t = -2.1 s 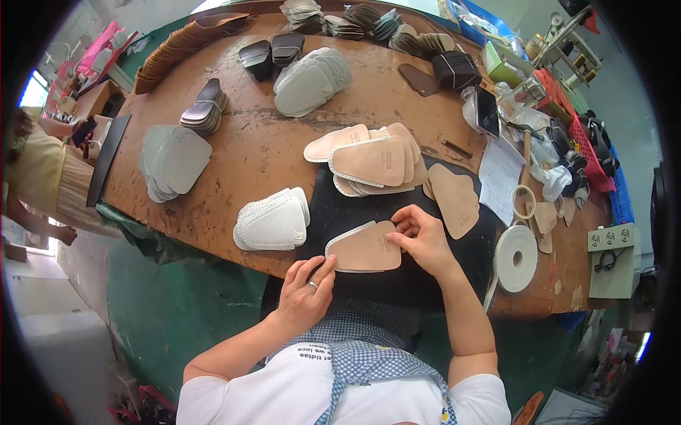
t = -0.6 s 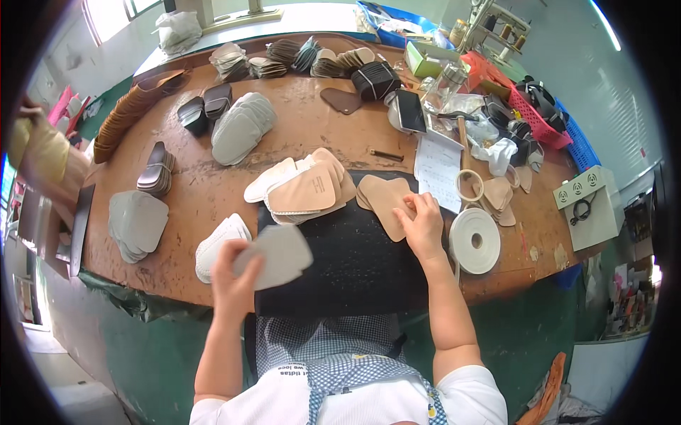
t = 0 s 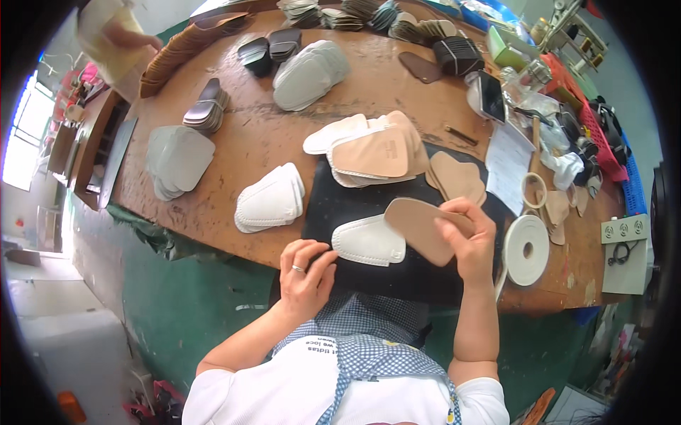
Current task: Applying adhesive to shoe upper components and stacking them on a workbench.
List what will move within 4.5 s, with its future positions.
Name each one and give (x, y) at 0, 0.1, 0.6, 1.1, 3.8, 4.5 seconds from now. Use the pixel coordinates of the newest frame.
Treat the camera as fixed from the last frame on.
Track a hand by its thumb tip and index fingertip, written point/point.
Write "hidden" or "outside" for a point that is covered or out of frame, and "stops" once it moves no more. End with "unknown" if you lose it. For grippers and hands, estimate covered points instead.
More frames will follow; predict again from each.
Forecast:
tan leather piece: (426, 228) (390, 236) (370, 244) (373, 238) (375, 273) (369, 243)
left hand: (328, 266)/(332, 253) (332, 273)/(336, 257) (333, 275)/(340, 259) (382, 278)/(380, 230) (334, 261)/(335, 252) (322, 239)/(321, 233)
right hand: (439, 222)/(442, 215) (402, 228)/(404, 219) (373, 233)/(377, 225) (393, 231)/(402, 216) (342, 289)/(346, 281) (336, 267)/(336, 258)

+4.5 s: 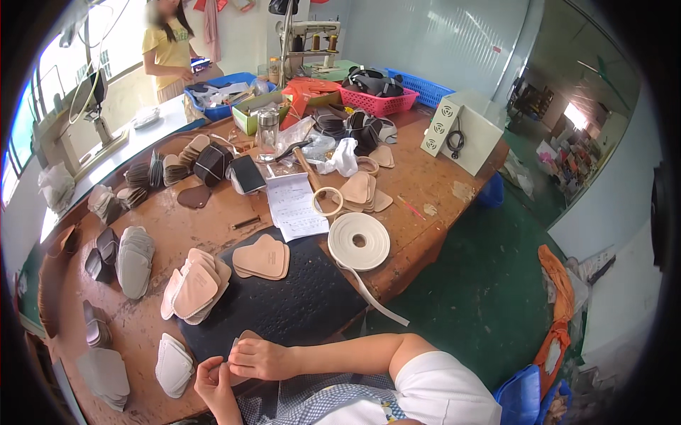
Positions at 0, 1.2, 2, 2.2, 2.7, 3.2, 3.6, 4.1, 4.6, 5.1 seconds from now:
white stitched shoe piece: hidden (238, 331) hidden hidden hidden (185, 274) stops
tan leather piece: (245, 342) (246, 328) (232, 331) (250, 315) (242, 315) (261, 337) (224, 337) (240, 352) (251, 362) (263, 323)
left hand: (221, 363)/(218, 360) (228, 341)/(226, 334) (219, 349)/(215, 344) (229, 338)/(225, 332) (224, 336)/(221, 331) (159, 274)/(156, 266) (206, 342)/(197, 326) (254, 376)/(236, 360) (209, 378)/(186, 362) (194, 370)/(185, 363)
right hand: (242, 373)/(235, 367) (249, 348)/(241, 342) (230, 350)/(227, 347) (240, 338)/(235, 336) (238, 336)/(234, 338) (284, 340)/(285, 339) (245, 349)/(249, 344) (241, 370)/(240, 368) (253, 356)/(254, 349) (269, 319)/(270, 311)

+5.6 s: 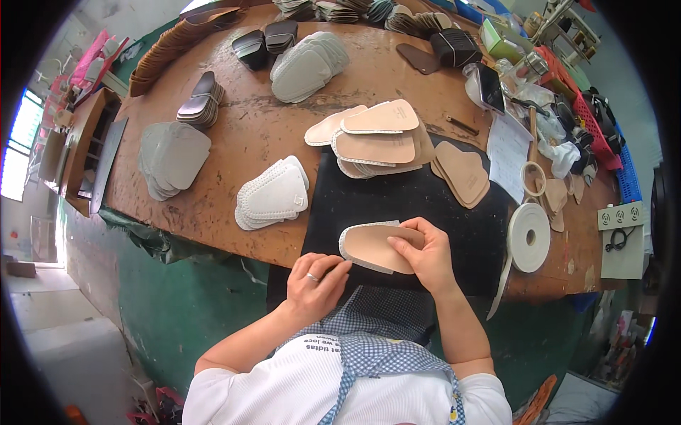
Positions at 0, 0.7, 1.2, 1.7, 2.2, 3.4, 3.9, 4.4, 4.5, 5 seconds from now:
tan leather piece: (382, 246) (377, 252) (376, 245) (391, 194) (371, 122) (371, 122) (371, 122) (371, 122) (371, 122) hidden
white stitched shoe piece: (372, 245) (370, 245) (368, 242) (385, 192) (367, 125) (367, 125) (367, 125) (367, 125) (367, 125) hidden
white stitched shoe piece: (272, 192) (272, 192) (272, 192) (272, 192) (280, 186) (366, 239) (363, 235) (367, 234) (364, 236) (365, 141)
tan leather piece: (463, 172) (463, 172) (463, 172) (463, 172) (452, 170) (408, 231) (373, 241) (374, 237) (375, 237) (369, 139)
white stitched shoe piece: hidden hidden hidden hidden hidden (266, 201) (266, 201) (266, 201) (266, 201) (280, 189)
left hand: (344, 275)/(351, 263) (332, 275)/(343, 259) (355, 274)/(358, 243) (370, 182)/(371, 163) (282, 200)/(273, 162) (350, 231)/(351, 208) (328, 263)/(338, 251) (349, 266)/(353, 239) (379, 272)/(375, 224) (287, 206)/(274, 180)
right hand: (389, 239)/(396, 232) (383, 243)/(389, 238) (400, 240)/(409, 230) (423, 198)/(431, 193) (460, 178)/(475, 172) (415, 223)/(419, 215) (377, 230)/(382, 223) (396, 226)/(402, 217) (395, 224)/(402, 216) (395, 124)/(403, 121)

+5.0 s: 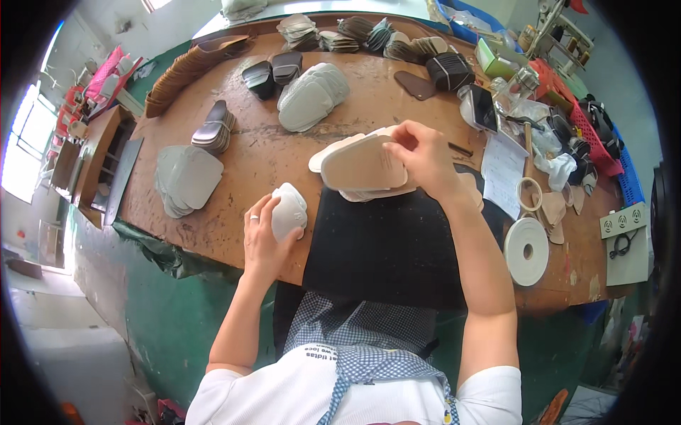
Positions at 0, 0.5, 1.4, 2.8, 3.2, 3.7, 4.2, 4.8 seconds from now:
white stitched shoe piece: (285, 211) (279, 217) (352, 230) (367, 257) (365, 258) (364, 261) (374, 254) (399, 215)
tan leather piece: (452, 189) (451, 189) (449, 187) (374, 257) (373, 259) (369, 261) (379, 256) (413, 220)
left hand: (291, 228)/(279, 203) (283, 239)/(274, 217) (333, 250)/(333, 247) (364, 289)/(364, 259) (384, 313)/(398, 255) (359, 245)/(355, 234) (378, 235)/(382, 226) (387, 217)/(388, 206)
right hand: (388, 150)/(395, 147) (458, 202)/(470, 191) (458, 199)/(462, 190) (394, 248)/(402, 238) (395, 241)/(394, 234) (378, 260)/(381, 243) (386, 254)/(391, 240) (398, 234)/(408, 230)

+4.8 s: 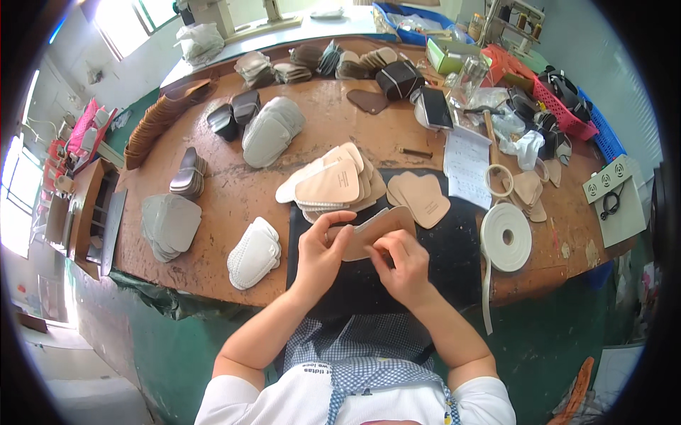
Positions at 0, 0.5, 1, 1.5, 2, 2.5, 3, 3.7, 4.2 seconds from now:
white stitched shoe piece: (367, 231) (354, 214) (356, 212) (357, 211) (356, 209) (355, 216) (331, 187) stops
tan leather piece: (378, 233) (364, 212) (363, 211) (363, 209) (362, 207) (370, 229) (417, 257) (363, 261) (400, 260)
tan leather piece: hidden hidden hidden hidden hidden (352, 221) (327, 189) stops
white stitched shoe piece: (253, 254) (253, 254) (253, 254) (253, 254) (253, 254) (253, 254) (253, 254) (251, 249) (351, 271)
left hand: (355, 234)/(356, 223) (338, 226)/(335, 213) (340, 223)/(339, 215) (341, 223)/(340, 212) (339, 222)/(339, 210) (339, 218)/(335, 205) (297, 175)/(292, 162) (251, 269)/(248, 254) (354, 303)/(358, 274)
right hand: (368, 248)/(377, 243) (349, 231)/(344, 228) (354, 227)/(347, 227) (349, 228)/(347, 227) (349, 228)/(347, 225) (370, 240)/(365, 240) (426, 284)/(428, 280) (364, 249)/(366, 226) (409, 250)/(414, 240)

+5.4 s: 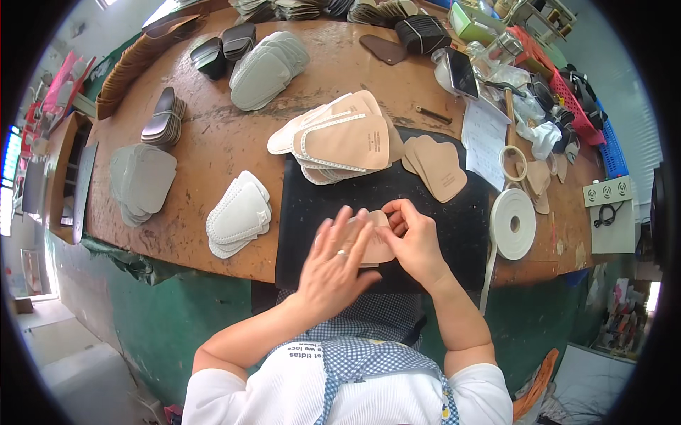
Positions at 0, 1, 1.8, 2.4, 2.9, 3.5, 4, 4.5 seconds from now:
tan leather piece: (364, 238) (347, 133) (347, 133) (347, 133) (347, 133) (347, 133) hidden hidden
white stitched shoe piece: (354, 239) (342, 135) (342, 135) (342, 135) (342, 135) (342, 135) hidden hidden
white stitched shoe piece: (237, 212) (245, 205) (362, 234) (355, 237) (354, 236) (353, 235) (338, 143) hidden
tan leather piece: (439, 169) (436, 168) (416, 191) (364, 238) (363, 239) (363, 236) (346, 140) (356, 130)
left hand: (363, 274)/(360, 229) (247, 238)/(235, 208) (356, 271)/(364, 234) (319, 273)/(327, 257) (318, 275)/(327, 258) (384, 291)/(384, 232) (274, 191)/(267, 167) (384, 154)/(358, 99)
right hand: (379, 227)/(386, 211) (441, 169)/(453, 159) (424, 193)/(422, 190) (367, 229)/(369, 220) (383, 230)/(387, 221) (391, 227)/(399, 222) (372, 123)/(382, 120) (447, 151)/(453, 148)

